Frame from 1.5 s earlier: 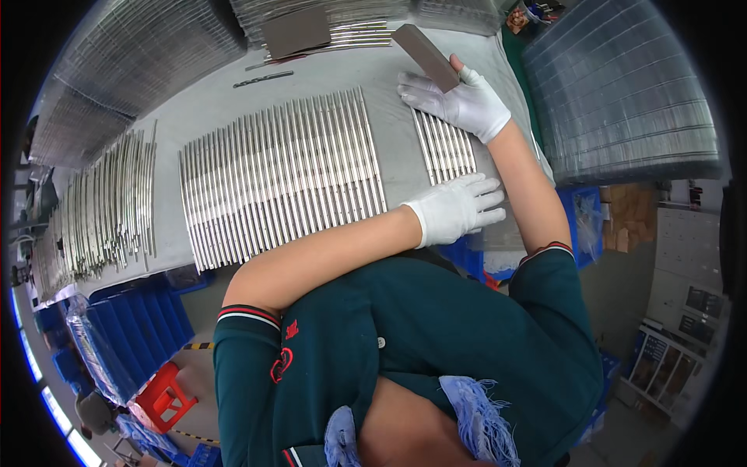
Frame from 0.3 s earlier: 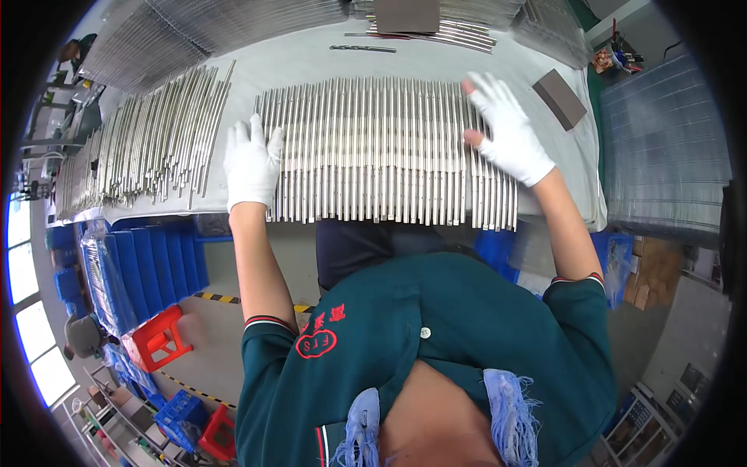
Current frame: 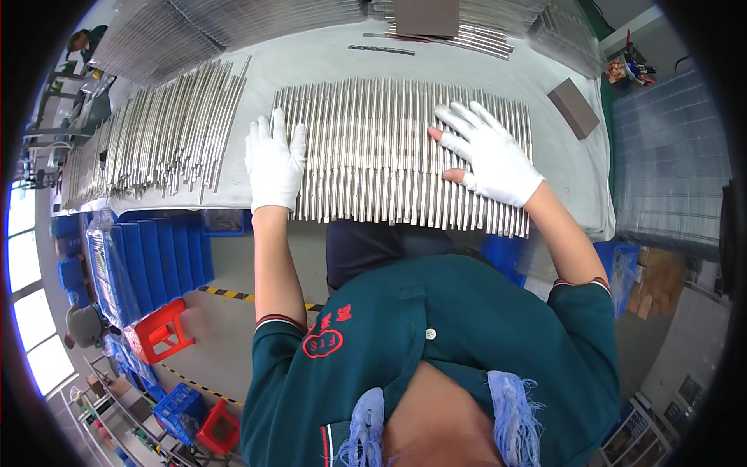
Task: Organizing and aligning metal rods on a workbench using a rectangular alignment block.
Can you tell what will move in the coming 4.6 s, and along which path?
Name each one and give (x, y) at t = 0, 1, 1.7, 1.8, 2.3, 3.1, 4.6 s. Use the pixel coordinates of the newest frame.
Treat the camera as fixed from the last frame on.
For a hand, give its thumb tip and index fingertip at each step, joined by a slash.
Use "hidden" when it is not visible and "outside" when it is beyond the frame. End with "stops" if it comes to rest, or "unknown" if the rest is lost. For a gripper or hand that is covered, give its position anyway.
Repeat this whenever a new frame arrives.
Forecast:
brown rectangular alignment block: (573, 109) (573, 109) (573, 109) (573, 109) (570, 103) (548, 98) (497, 118)
large bunch of metal rods: (399, 154) (408, 152) (439, 156) (438, 156) (434, 153) stops
left hand: (301, 127)/(276, 110) (298, 130)/(275, 111) (338, 128)/(315, 110) (340, 129)/(315, 110) (366, 237)/(335, 169) (393, 236)/(385, 158) (417, 210)/(436, 179)
right hand: (443, 175)/(432, 128) (406, 188)/(383, 145) (454, 210)/(435, 165) (454, 209)/(435, 164) (567, 113)/(590, 88) (540, 118)/(566, 81) (509, 145)/(511, 103)

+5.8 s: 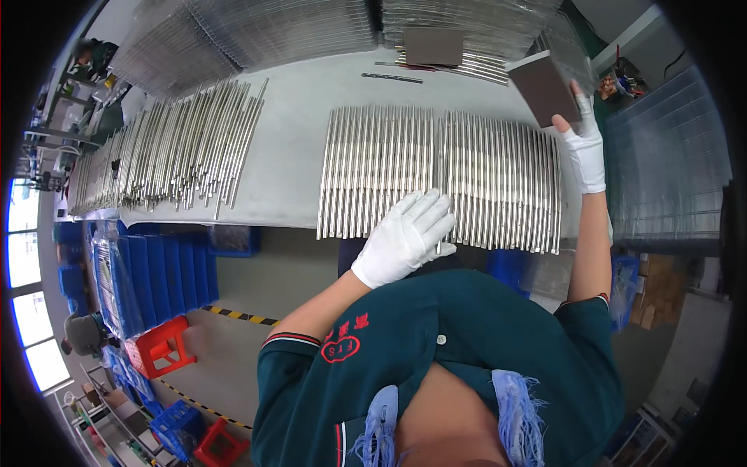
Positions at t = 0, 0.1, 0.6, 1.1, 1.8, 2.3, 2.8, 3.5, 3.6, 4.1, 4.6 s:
brown rectangular alignment block: (543, 90) (577, 86) (541, 85) (605, 106) (574, 91) (586, 97) stops
large bunch of metal rods: (441, 177) (443, 178) (447, 176) (449, 178) (440, 175) (449, 174) (441, 174) (441, 174) (442, 174) (437, 175) (419, 176)
left hand: (445, 251)/(451, 214) (442, 255)/(448, 212) (435, 246)/(444, 207) (485, 256)/(504, 210) (504, 261)/(526, 228) (403, 196)/(389, 148) (367, 186)/(356, 149) (409, 199)/(400, 154) (393, 197)/(381, 152) (470, 238)/(473, 168) (430, 228)/(423, 163)
right hand: (553, 115)/(569, 80) (571, 107)/(594, 86) (531, 111)/(567, 88) (591, 116)/(620, 123) (564, 108)/(596, 102) (580, 113)/(604, 111) (581, 117)/(606, 115) (581, 113)/(604, 113) stops

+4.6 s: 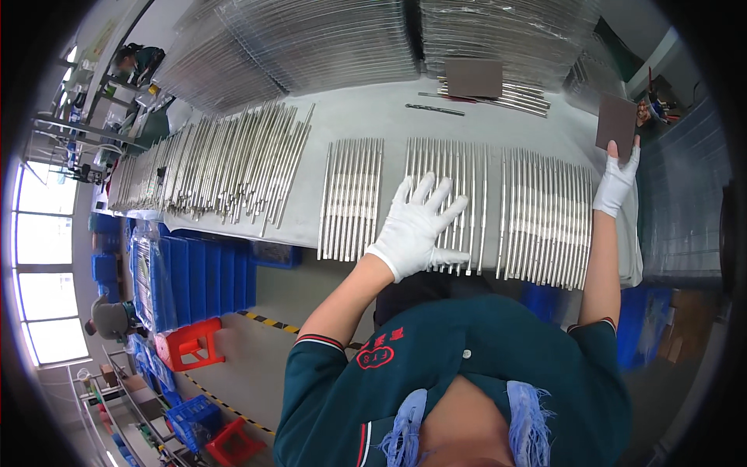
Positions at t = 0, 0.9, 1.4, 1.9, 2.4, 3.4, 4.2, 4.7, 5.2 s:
brown rectangular alignment block: (616, 127) (639, 139) (633, 137) (633, 135) (636, 138) (587, 127) stops
large bunch of metal rods: (458, 208) (458, 205) (482, 207) (474, 208) (479, 210) (447, 206) (447, 206) (456, 206) (447, 207)
left hand: (466, 259)/(462, 195) (465, 252)/(458, 187) (536, 282)/(556, 219) (503, 279)/(518, 210) (525, 286)/(547, 222) (502, 285)/(513, 224) (375, 195)/(354, 167) stops
right hand: (611, 140)/(635, 136) (632, 151)/(650, 157) (628, 148)/(644, 153) (629, 147)/(642, 149) (631, 149)/(643, 152) (588, 140)/(607, 121) (481, 191)/(475, 142) (526, 195)/(524, 153) (484, 200)/(478, 152)

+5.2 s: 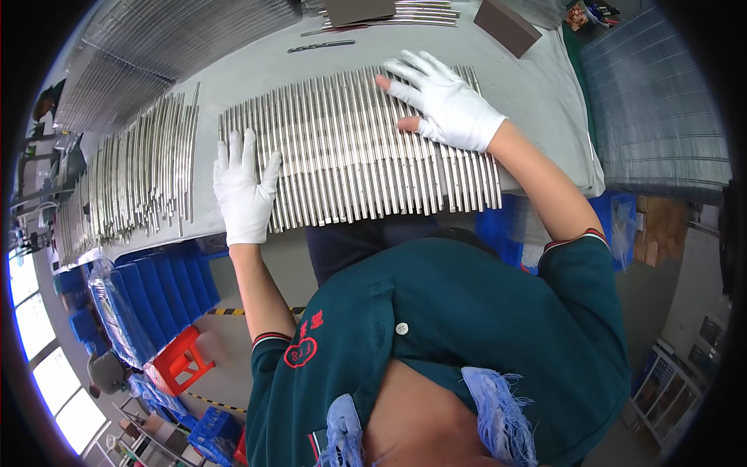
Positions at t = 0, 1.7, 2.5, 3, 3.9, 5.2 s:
large bunch of metal rods: (356, 146) (351, 149) (351, 145) (351, 148) (359, 138) (396, 141)
right hand: (395, 128)/(378, 77) (356, 132)/(328, 96) (308, 154)/(277, 119) (343, 126)/(310, 83) (329, 178)/(298, 144) (405, 189)/(375, 151)

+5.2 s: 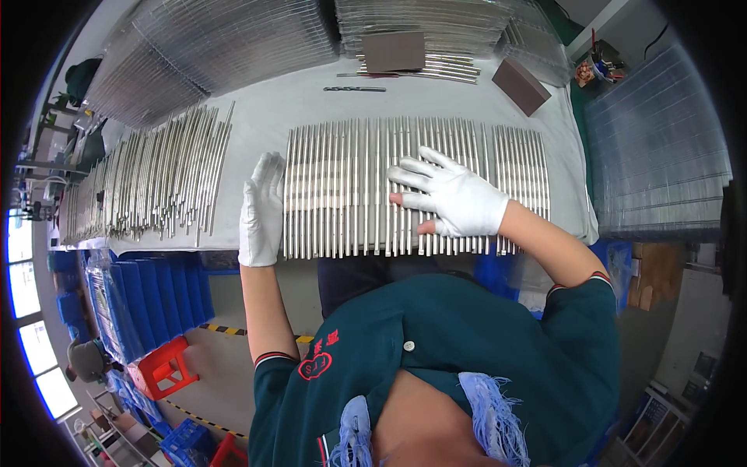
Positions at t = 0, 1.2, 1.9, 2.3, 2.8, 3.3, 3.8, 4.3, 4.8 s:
large bunch of metal rods: (414, 187) (424, 185) (404, 182) (377, 197) (373, 205) (392, 204) (382, 98) (335, 125) (341, 145)
left hand: (245, 179)/(269, 154) (343, 157)/(335, 130) (368, 120)/(362, 109) (369, 144)/(364, 128) (295, 242)/(293, 195) (399, 226)/(425, 221) (404, 83)/(394, 62) (361, 130)/(333, 88) (369, 156)/(340, 116)
right hand: (418, 232)/(395, 194) (452, 146)/(452, 97) (376, 125)/(377, 106) (375, 138)/(379, 119) (456, 244)/(437, 179) (431, 221)/(413, 186) (398, 100)/(389, 104) (340, 177)/(321, 142) (346, 186)/(325, 149)

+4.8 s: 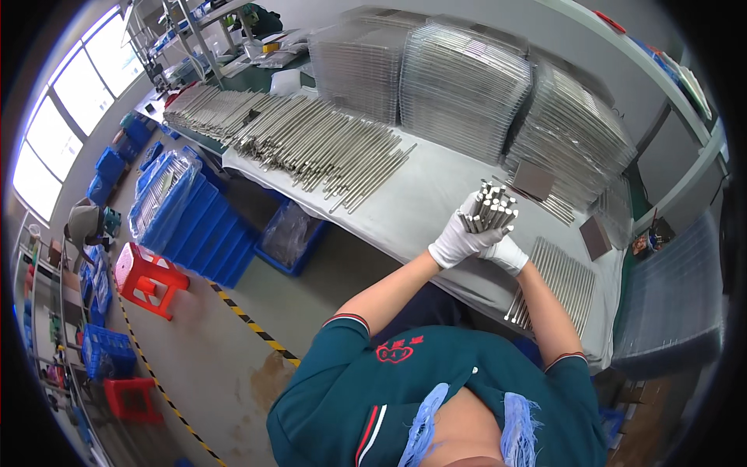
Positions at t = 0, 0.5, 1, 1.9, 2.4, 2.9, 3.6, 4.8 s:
large bunch of metal rods: (488, 216) (464, 235) (454, 244) (445, 238) stops
medium bunch of metal rods: (556, 290) (556, 290) (556, 290) (550, 301) (545, 306) (554, 306) (565, 305) (566, 304)
small bunch of metal rods: hidden hidden hidden hidden hidden (524, 285) (513, 284) (541, 230)
left hand: (505, 230)/(498, 199) (485, 216)/(464, 190) (475, 240)/(467, 196) (560, 263)/(560, 248) (551, 285)/(555, 260) (504, 353)/(535, 311) (483, 299)/(511, 277) (571, 215)/(565, 215)
right hand: (463, 249)/(462, 217) (451, 235)/(441, 242) (460, 286)/(462, 279) (565, 269)/(570, 256) (567, 271)/(577, 257) (593, 241)/(626, 228) (520, 322)/(526, 280) (511, 263)/(513, 253)

